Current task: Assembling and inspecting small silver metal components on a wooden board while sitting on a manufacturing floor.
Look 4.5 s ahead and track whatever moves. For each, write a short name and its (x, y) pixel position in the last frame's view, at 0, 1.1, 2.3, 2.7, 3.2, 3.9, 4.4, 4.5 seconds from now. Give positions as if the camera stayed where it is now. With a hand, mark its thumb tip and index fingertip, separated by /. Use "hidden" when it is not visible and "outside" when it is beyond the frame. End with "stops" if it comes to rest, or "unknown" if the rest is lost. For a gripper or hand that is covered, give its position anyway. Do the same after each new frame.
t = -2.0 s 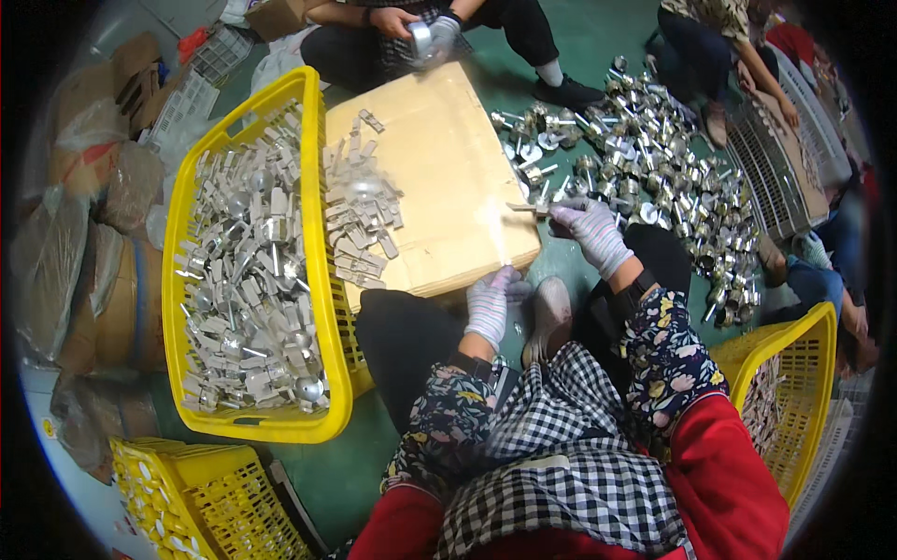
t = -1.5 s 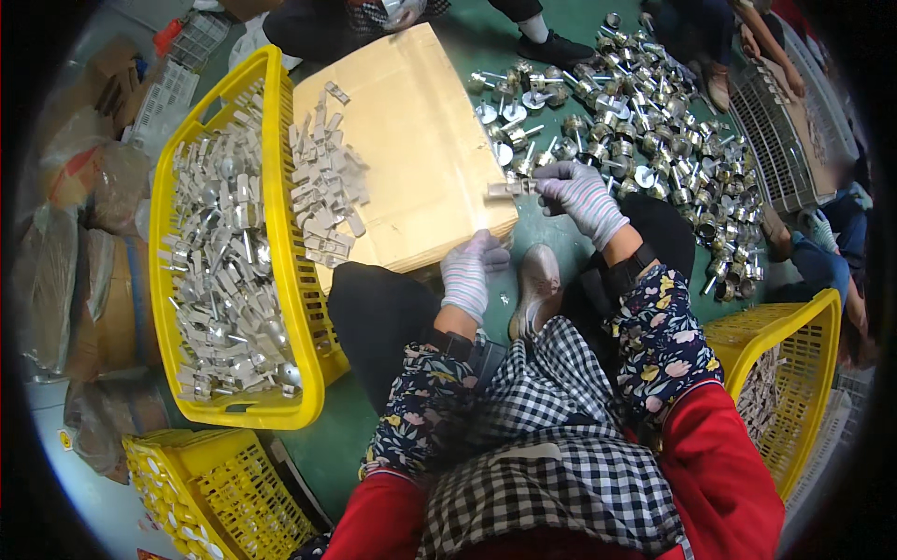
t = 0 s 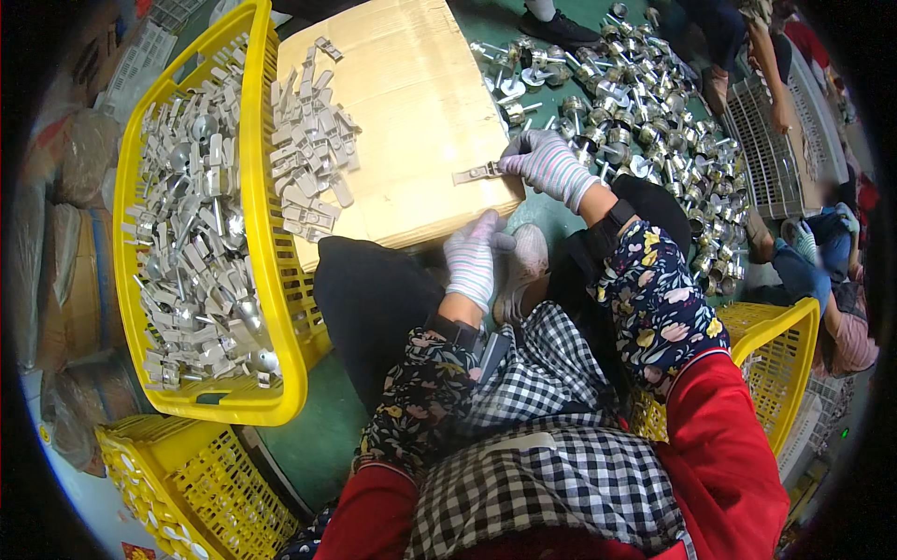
left hand: (490, 213)/(500, 220) (498, 236)/(509, 228) (492, 215)/(501, 222) (492, 217)/(502, 222) (500, 214)/(508, 219) (504, 216)/(508, 210) (501, 236)/(505, 225) (500, 238)/(504, 227)
right hand: (504, 165)/(509, 159) (366, 185)/(382, 172) (495, 144)/(494, 142) (496, 145)/(496, 143) (505, 141)/(515, 121) (334, 225)/(339, 201) (355, 186)/(357, 175) (355, 187)/(355, 177)

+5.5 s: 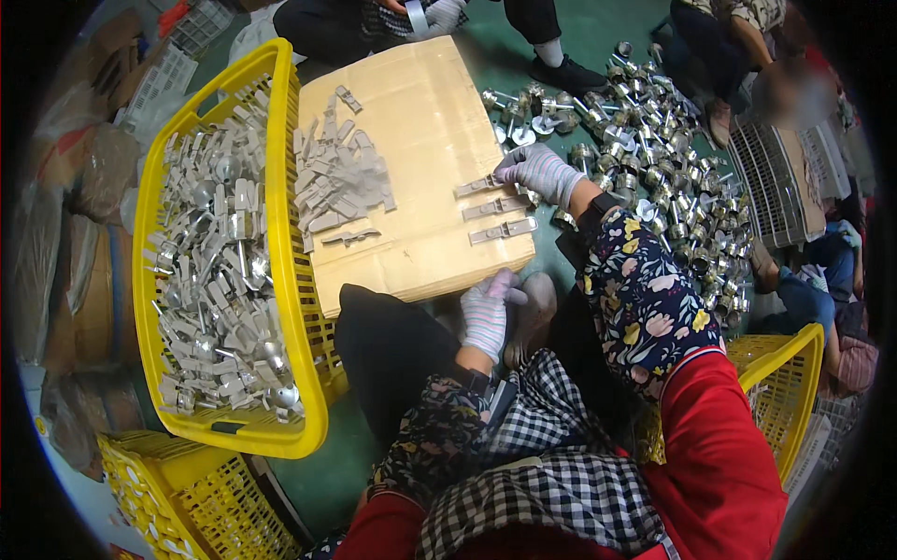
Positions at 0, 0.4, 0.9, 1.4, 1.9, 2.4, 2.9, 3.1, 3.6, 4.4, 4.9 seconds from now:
flat silver metal clip: (350, 237) (350, 237) (350, 237) (372, 230) (397, 223) (474, 159) (472, 164) (473, 166) (472, 167) (476, 166) (480, 165)
flat silver metal clip: hidden hidden hidden hidden hidden hidden hidden hidden hidden (375, 175) (469, 136)
right hand: (499, 177)/(502, 176) (498, 178)/(497, 176) (500, 177)/(515, 166) (339, 237)/(343, 227) (402, 199)/(400, 188) (490, 152)/(492, 150) (487, 157)/(489, 156) (487, 157)/(491, 157) (495, 156)/(515, 143) (415, 158)/(404, 148) (490, 128)/(492, 128)

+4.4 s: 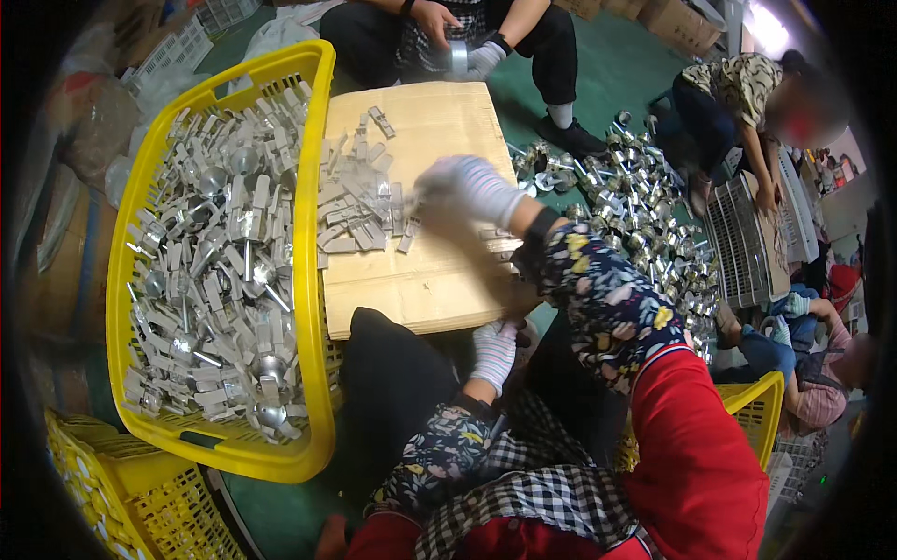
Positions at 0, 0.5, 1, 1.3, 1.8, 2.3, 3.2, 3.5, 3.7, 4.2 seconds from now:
flat silver metal clip: (418, 204) (497, 185) (493, 189) (492, 191) (492, 191) (506, 186) stops
flat silver metal clip: hidden (422, 196) (422, 196) (422, 196) (422, 196) (445, 185) (485, 166) stops
right hand: (445, 195)/(435, 184) (512, 180)/(511, 180) (504, 185)/(503, 185) (503, 186)/(503, 187) (509, 186)/(520, 178) (430, 192)/(427, 185) (504, 163)/(504, 165) (499, 167)/(499, 169) stops

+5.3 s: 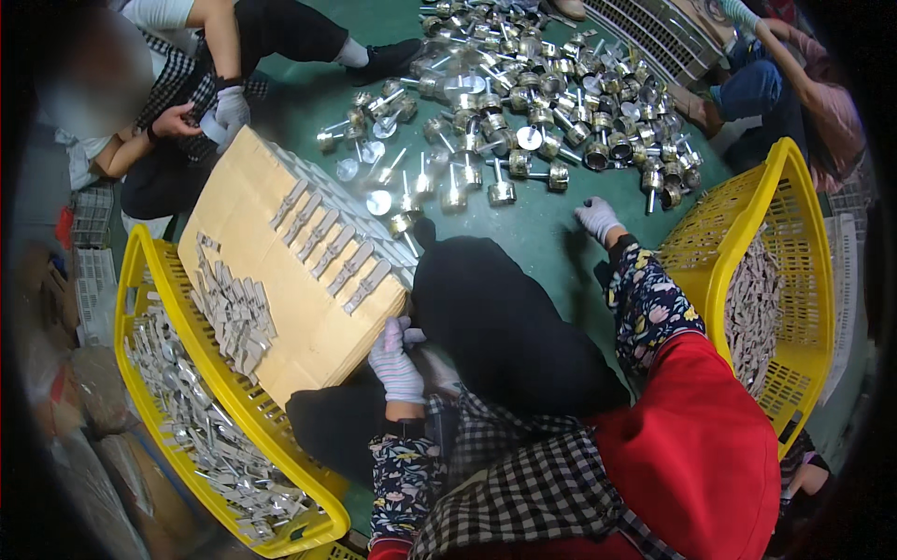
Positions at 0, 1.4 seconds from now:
left hand: (398, 316)/(412, 317) (416, 293)/(432, 295)
right hand: (581, 207)/(587, 200) (377, 284)/(330, 239)

